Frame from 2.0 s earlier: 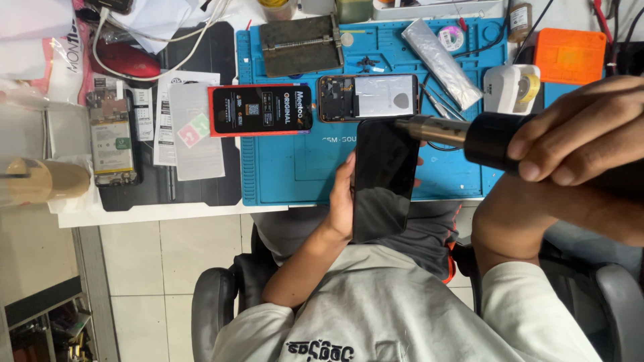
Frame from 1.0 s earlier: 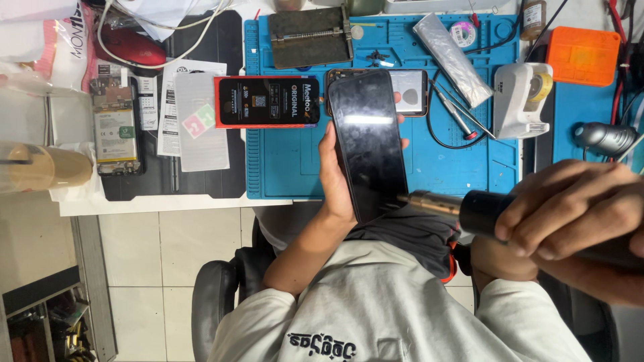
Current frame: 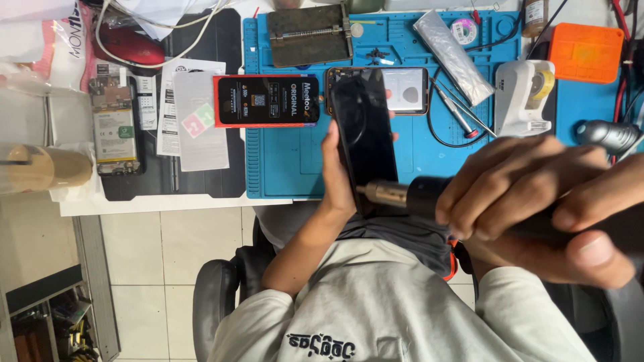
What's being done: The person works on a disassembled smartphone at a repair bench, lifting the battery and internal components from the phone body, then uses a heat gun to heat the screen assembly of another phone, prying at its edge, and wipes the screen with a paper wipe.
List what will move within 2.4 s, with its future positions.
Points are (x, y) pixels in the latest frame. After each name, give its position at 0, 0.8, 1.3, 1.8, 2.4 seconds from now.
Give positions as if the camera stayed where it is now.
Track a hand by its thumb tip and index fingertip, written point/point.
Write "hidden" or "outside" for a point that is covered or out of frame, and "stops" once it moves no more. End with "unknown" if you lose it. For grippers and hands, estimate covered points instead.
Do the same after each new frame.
black heat gun: (473, 206) (528, 138) (482, 180) (483, 235) (502, 155)
black phone screen assembly: (366, 141) (370, 157) (377, 152) (342, 142) (377, 167)
left hand: (330, 120)/(366, 92) (329, 135)/(381, 104) (340, 132)/(373, 99) (300, 118)/(349, 88) (347, 142)/(381, 113)
right hand: (607, 244)/(588, 204) outside/(579, 157) (542, 227)/(557, 204) (544, 293)/(547, 268) (549, 254)/(535, 195)

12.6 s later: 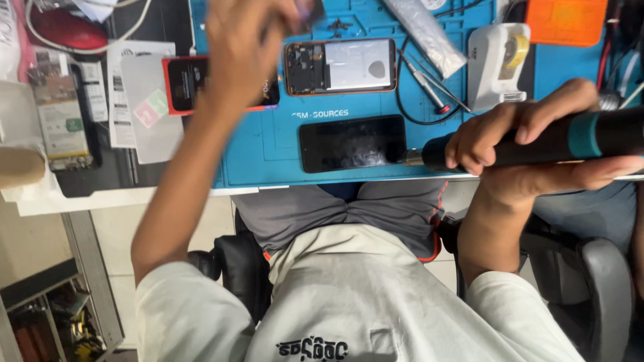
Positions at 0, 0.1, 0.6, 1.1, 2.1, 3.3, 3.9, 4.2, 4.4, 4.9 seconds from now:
black heat gun: (538, 143) (529, 138) (503, 129) (521, 137) (509, 135) (517, 143) (518, 147) (514, 143) (514, 144) (520, 151)
thin metal pry card: (313, 12) (335, 108) (377, 198) (379, 194) (378, 190) (378, 190) (384, 185) (382, 183) (376, 190) (375, 189)
left hand: (300, 51)/(298, 59) (320, 105)/(319, 104) (367, 201)/(371, 200) (369, 197)/(373, 194) (373, 189)/(377, 185) (368, 187)/(376, 181) (374, 182)/(378, 175) (370, 181)/(374, 172) (370, 188)/(378, 178) (364, 182)/(373, 173)
right hand: (632, 177)/(535, 121) (630, 171)/(531, 117) (593, 154)/(501, 112) (613, 150)/(552, 120) (585, 129)/(519, 116) (595, 155)/(542, 126) (551, 127)/(526, 144) (572, 134)/(524, 134) (530, 125)/(501, 158) (570, 138)/(533, 147)

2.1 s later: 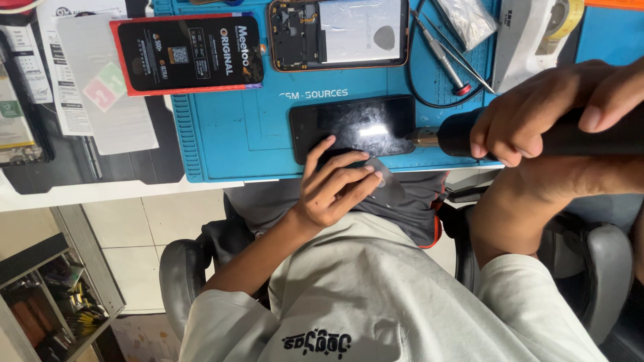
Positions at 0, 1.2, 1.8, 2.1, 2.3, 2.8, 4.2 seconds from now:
black heat gun: (553, 132) (555, 136) (550, 137) (551, 137) (551, 137) (552, 142) (552, 149)
left hand: (374, 178)/(380, 175) (369, 176)/(378, 170) (376, 172)/(382, 165) (372, 170)/(377, 161) (371, 177)/(381, 167) (365, 171)/(375, 162) (359, 164)/(376, 160)
right hand: outside/(569, 107) outside/(590, 117) (597, 115)/(561, 134) (631, 131)/(567, 126) (576, 116)/(531, 153) (619, 130)/(569, 137) (588, 133)/(554, 154)

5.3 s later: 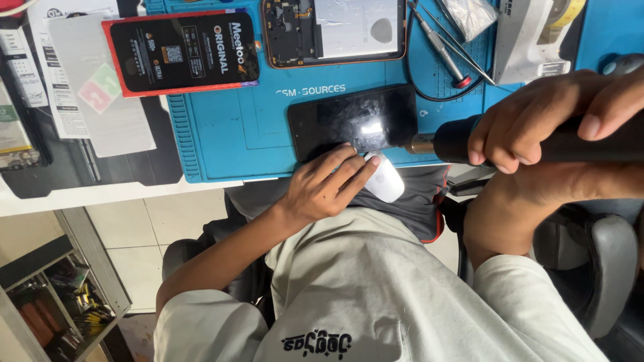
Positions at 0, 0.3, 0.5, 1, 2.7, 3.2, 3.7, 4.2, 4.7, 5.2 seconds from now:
black heat gun: (553, 140) (554, 136) (557, 138) (572, 143) hidden hidden hidden hidden hidden hidden
black phone screen assembly: (353, 123) (353, 123) (351, 123) (352, 130) (250, 142) (256, 121) (249, 107) (240, 150) (244, 183) (242, 207)
thin metal pry card: (382, 177) (381, 177) (381, 177) (403, 177) (285, 197) (291, 195) (296, 144) (342, 219) (338, 253) (345, 299)
left hand: (361, 173)/(378, 156) (344, 178)/(342, 118) (330, 159)/(324, 95) (337, 160)/(322, 86) (192, 147)/(186, 59) (192, 135)/(183, 38) (225, 129)/(162, 21) (238, 225)/(153, 70) (166, 191)/(244, 120) (108, 180)/(212, 149)
right hand: (629, 133)/(579, 134) (628, 120)/(576, 131) outside/(593, 126) outside/(600, 159) unknown

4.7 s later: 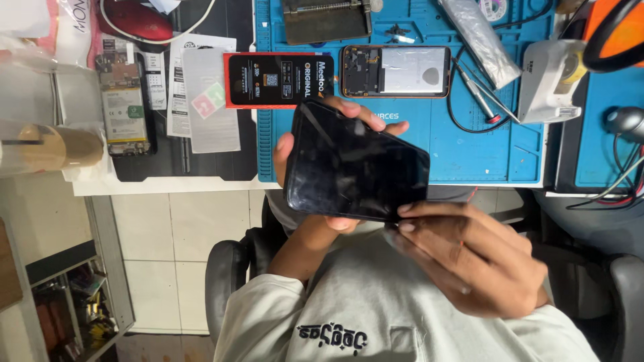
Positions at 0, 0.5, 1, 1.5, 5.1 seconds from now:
black phone screen assembly: (356, 164) (355, 180) (355, 172) (352, 180) (329, 102)
thin metal pry card: (401, 238) (406, 275) (406, 268) (411, 271) hidden
left hand: (302, 164)/(350, 126) (260, 155)/(333, 141) (339, 229)/(258, 148) (349, 224)/(255, 158) (312, 93)/(294, 63)
right hand: (402, 237)/(416, 220) (393, 241)/(402, 231) (404, 239)/(409, 230) (411, 238)/(413, 235) unknown

